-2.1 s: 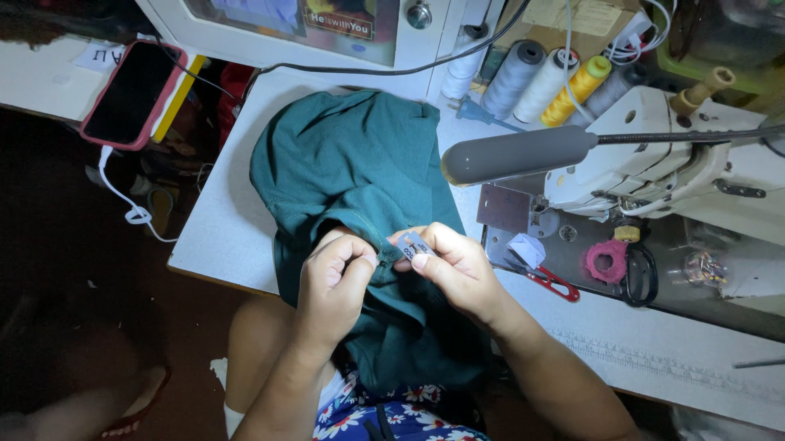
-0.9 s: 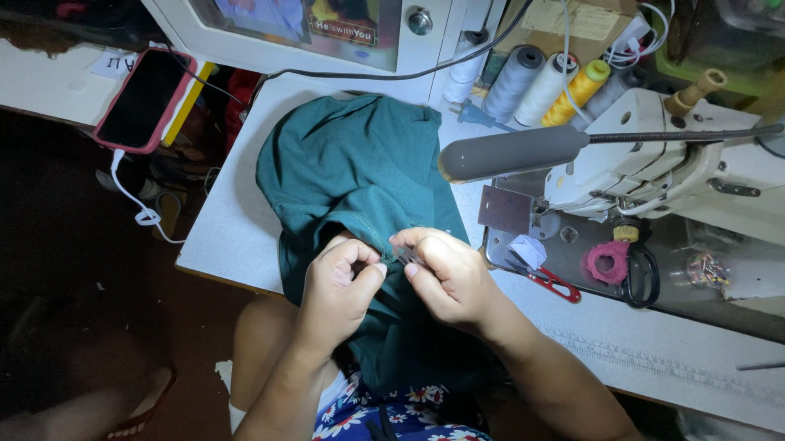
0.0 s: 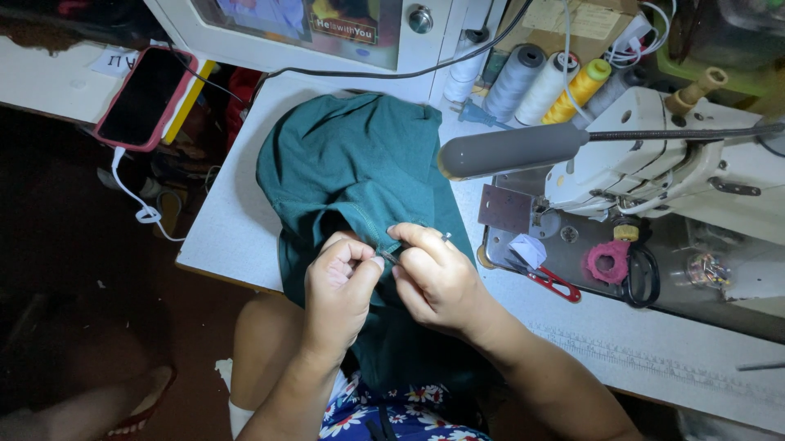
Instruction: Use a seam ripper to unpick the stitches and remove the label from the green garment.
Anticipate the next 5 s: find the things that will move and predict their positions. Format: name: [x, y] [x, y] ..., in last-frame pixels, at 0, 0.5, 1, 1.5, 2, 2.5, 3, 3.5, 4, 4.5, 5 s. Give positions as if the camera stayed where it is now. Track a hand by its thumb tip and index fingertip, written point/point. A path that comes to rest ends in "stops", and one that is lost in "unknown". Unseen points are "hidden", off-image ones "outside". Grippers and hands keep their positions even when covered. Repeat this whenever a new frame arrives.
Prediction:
metal razor blade: [391, 257] [401, 253] [398, 256] [413, 245] [406, 255] [397, 253] [395, 256] [398, 256] [395, 260] stops
right hand: [397, 264]/[402, 273] [405, 257]/[415, 270] [401, 261]/[412, 272] [414, 254]/[422, 269] [407, 261]/[417, 275] [400, 259]/[411, 271] [398, 261]/[409, 273] [397, 261]/[406, 273] [400, 265]/[404, 272] [399, 268]/[404, 277] [401, 270]/[408, 281]

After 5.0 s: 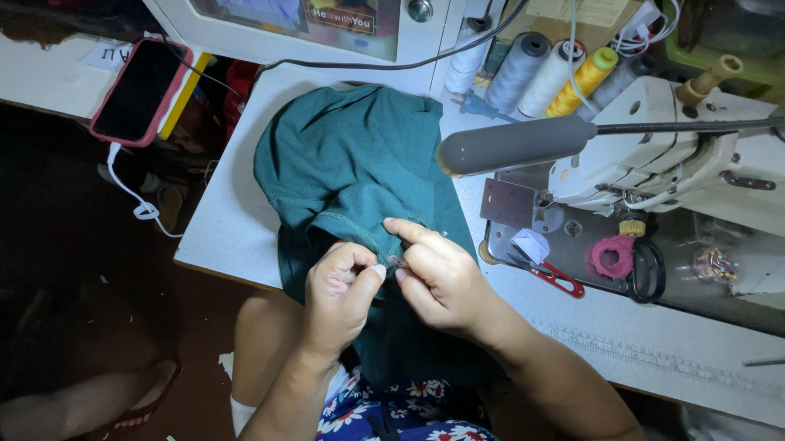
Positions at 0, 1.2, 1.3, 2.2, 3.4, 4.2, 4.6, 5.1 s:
metal razor blade: [395, 262] [413, 251] [424, 258] [397, 269] [395, 267] [401, 269] stops
right hand: [401, 267]/[408, 278] [413, 260]/[423, 270] [419, 259]/[427, 273] [404, 270]/[414, 280] [403, 267]/[409, 274] [408, 273]/[414, 283] stops

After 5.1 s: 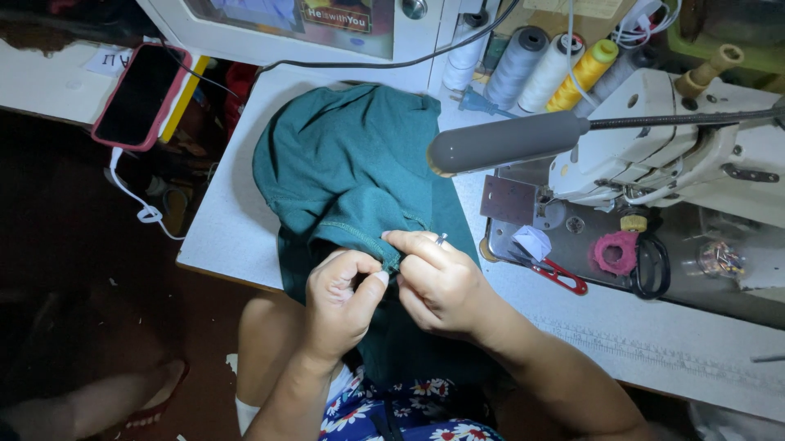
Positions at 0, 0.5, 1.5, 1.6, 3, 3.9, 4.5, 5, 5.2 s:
metal razor blade: [396, 272] [395, 270] [413, 244] [414, 242] [411, 235] [401, 240] [405, 254] stops
left hand: [380, 273]/[381, 278] [379, 275]/[379, 279] [368, 265]/[369, 272] [364, 259]/[365, 265] [373, 262]/[370, 247] [368, 248]/[371, 253] [366, 266]/[366, 274] [373, 271]/[376, 279] [372, 269]/[374, 272]
right hand: [404, 272]/[408, 283] [400, 271]/[407, 283] [404, 254]/[421, 267] [406, 252]/[423, 267] [400, 242]/[414, 257] [395, 252]/[406, 265] [405, 255]/[406, 266] [397, 265]/[405, 276] [397, 262]/[405, 272]

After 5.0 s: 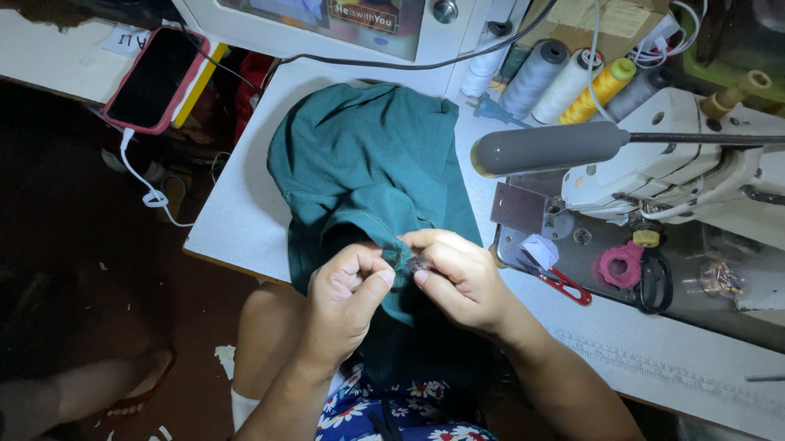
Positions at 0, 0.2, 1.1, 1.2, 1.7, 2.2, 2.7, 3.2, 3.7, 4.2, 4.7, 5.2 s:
metal razor blade: [417, 263] [419, 260] [413, 256] [413, 256] [411, 260] [411, 263] [409, 262] [412, 248] [420, 236] [409, 246] [409, 243] [407, 251]
left hand: [388, 273]/[391, 281] [387, 270]/[390, 273] [393, 282]/[402, 245] [393, 283]/[402, 244] [394, 285]/[401, 242] [394, 286]/[400, 242] [393, 287]/[399, 240] [394, 278]/[399, 225] [398, 252]/[388, 249] [384, 247]/[385, 246] [384, 251]/[388, 259] [384, 252]/[385, 260]
right hand: [415, 268]/[421, 280] [415, 265]/[420, 275] [419, 259]/[421, 269] [418, 258]/[422, 268] [416, 261]/[422, 270] [416, 265]/[425, 277] [414, 264]/[428, 278] [416, 249]/[419, 264] [419, 236]/[425, 256] [414, 250]/[419, 264] [414, 244]/[413, 256] [411, 252]/[415, 263]

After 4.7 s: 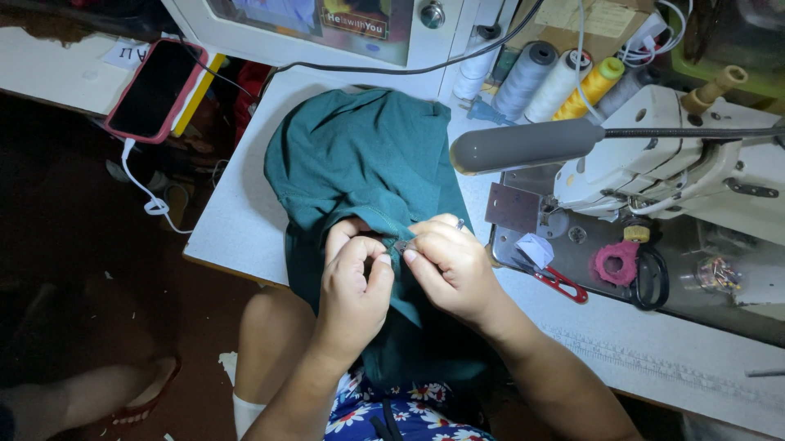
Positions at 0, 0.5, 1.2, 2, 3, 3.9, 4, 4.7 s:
metal razor blade: [405, 246] [402, 254] [405, 260] [406, 262] [403, 262] [405, 247] [413, 238] [434, 227]
left hand: [380, 255]/[384, 262] [380, 256]/[381, 263] [382, 262]/[384, 269] [379, 265]/[382, 274] [379, 264]/[379, 275] [371, 265]/[372, 226] [368, 263]/[368, 222] unknown
right hand: [409, 247]/[409, 259] [406, 255]/[411, 266] [414, 263]/[417, 277] [411, 264]/[418, 273] [408, 265]/[411, 270] [404, 253]/[412, 273] [412, 240]/[417, 263] [432, 229]/[423, 241]

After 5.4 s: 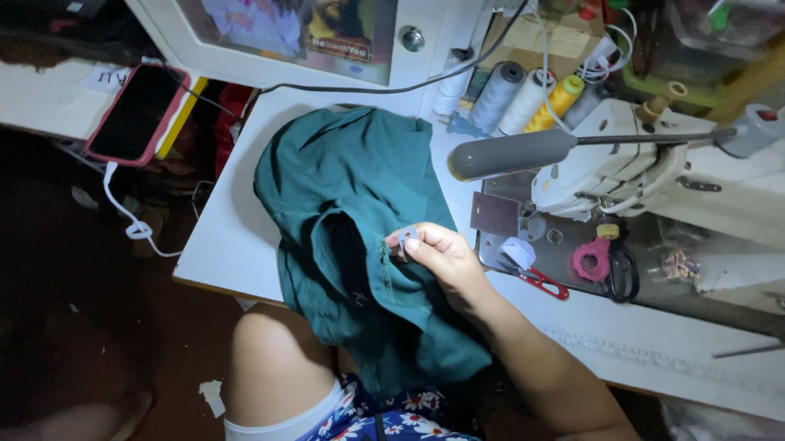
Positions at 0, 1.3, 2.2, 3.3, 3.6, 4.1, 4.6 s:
green garment: [365, 229] [350, 223] [342, 228] [344, 230] [346, 232] [360, 222] [384, 208]
metal razor blade: [406, 238] [391, 261] [370, 258] [355, 264] [358, 263] [405, 220] [478, 187]
left hand: [398, 394]/[392, 402] [343, 282]/[340, 234] [344, 271]/[322, 292] [316, 284]/[320, 285] [333, 287]/[331, 287] [378, 249]/[372, 244] [421, 218]/[418, 213]
right hand: [408, 237]/[399, 249] [393, 262]/[388, 273] [369, 261]/[369, 276] [353, 266]/[355, 281] [360, 265]/[359, 273] [408, 220]/[402, 234] [477, 185]/[469, 202]

